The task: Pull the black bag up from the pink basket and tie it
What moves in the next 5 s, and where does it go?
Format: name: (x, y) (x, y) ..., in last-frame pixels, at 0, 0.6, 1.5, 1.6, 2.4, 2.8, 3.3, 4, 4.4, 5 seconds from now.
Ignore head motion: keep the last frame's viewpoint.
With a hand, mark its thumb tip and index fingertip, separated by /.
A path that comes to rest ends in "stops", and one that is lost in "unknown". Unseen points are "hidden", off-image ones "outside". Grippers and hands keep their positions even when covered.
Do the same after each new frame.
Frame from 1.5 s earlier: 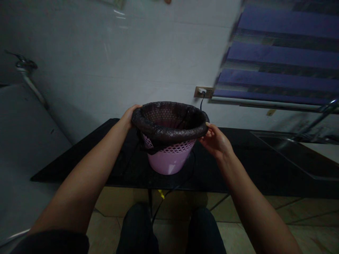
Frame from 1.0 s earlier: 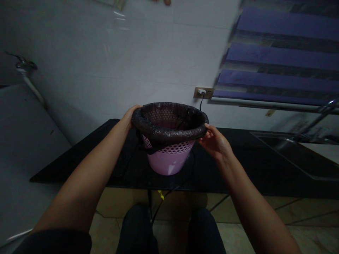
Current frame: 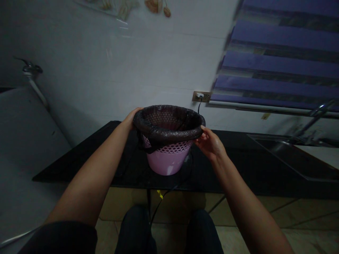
black plastic bag: (169, 126) (170, 125) (170, 126) (170, 126) (172, 126) (174, 126) stops
left hand: (143, 109)/(147, 111) (139, 107)/(143, 112) (135, 110)/(133, 116) (135, 110)/(133, 116) (137, 113)/(135, 118) (141, 113)/(139, 119) (146, 117)/(144, 119) stops

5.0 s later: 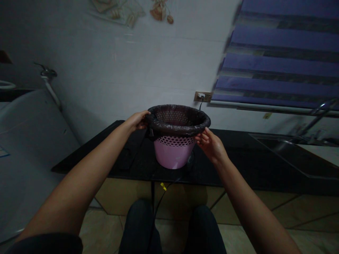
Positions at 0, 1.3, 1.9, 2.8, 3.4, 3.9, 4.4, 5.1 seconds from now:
left hand: (150, 113)/(147, 116) (151, 112)/(150, 114) (151, 112)/(150, 113) (151, 111)/(151, 113) (152, 110)/(152, 112) stops
right hand: (202, 125)/(201, 131) (210, 120)/(211, 124) (210, 121)/(211, 123) (210, 119)/(210, 122) (208, 118)/(209, 122) (208, 117)/(208, 122) (208, 115)/(208, 120) (206, 116)/(208, 120)

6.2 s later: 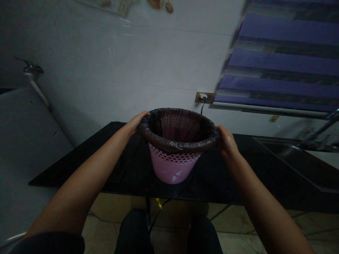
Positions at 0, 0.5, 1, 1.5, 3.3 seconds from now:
right hand: (213, 125)/(213, 128) (215, 126)/(214, 128) (216, 126)/(215, 128) (217, 127)/(217, 131) (222, 125)/(218, 132)

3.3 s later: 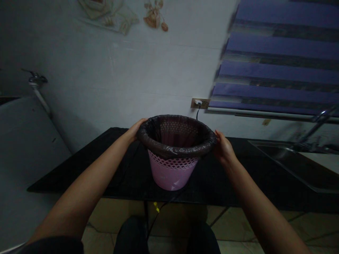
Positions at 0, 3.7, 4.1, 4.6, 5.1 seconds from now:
left hand: (149, 119)/(152, 122) (143, 141)/(144, 141) (141, 138)/(142, 139) (140, 137)/(140, 137) (138, 136)/(138, 133)
right hand: (212, 128)/(210, 135) (207, 144)/(211, 149) (211, 141)/(216, 147) (216, 138)/(216, 138) (216, 137)/(217, 137)

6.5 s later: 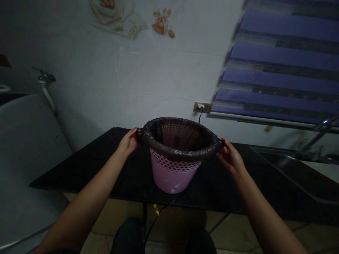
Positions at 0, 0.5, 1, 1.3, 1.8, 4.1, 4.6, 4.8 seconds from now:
right hand: (222, 138)/(222, 139) (223, 137)/(222, 137) (223, 135)/(223, 135) (223, 134)/(223, 134) (224, 132)/(224, 132) unknown

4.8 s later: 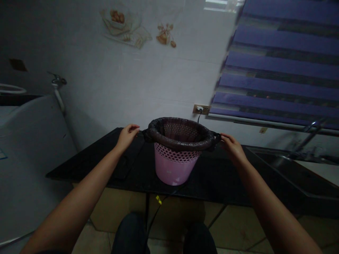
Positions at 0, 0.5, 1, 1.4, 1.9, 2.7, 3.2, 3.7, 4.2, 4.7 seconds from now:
left hand: (139, 129)/(140, 127) (149, 131)/(151, 128) (159, 141)/(161, 136) (158, 141)/(160, 136) (158, 140)/(160, 136) (157, 138)/(159, 136) (157, 137)/(159, 136) (158, 137)/(159, 136) (162, 143)/(159, 136) (161, 141)/(159, 136)
right hand: (220, 135)/(221, 134) (215, 136)/(214, 133) (204, 149)/(202, 142) (203, 146)/(202, 142) (204, 147)/(203, 142) (204, 145)/(203, 143) (206, 144)/(203, 142) (203, 146)/(203, 142) stops

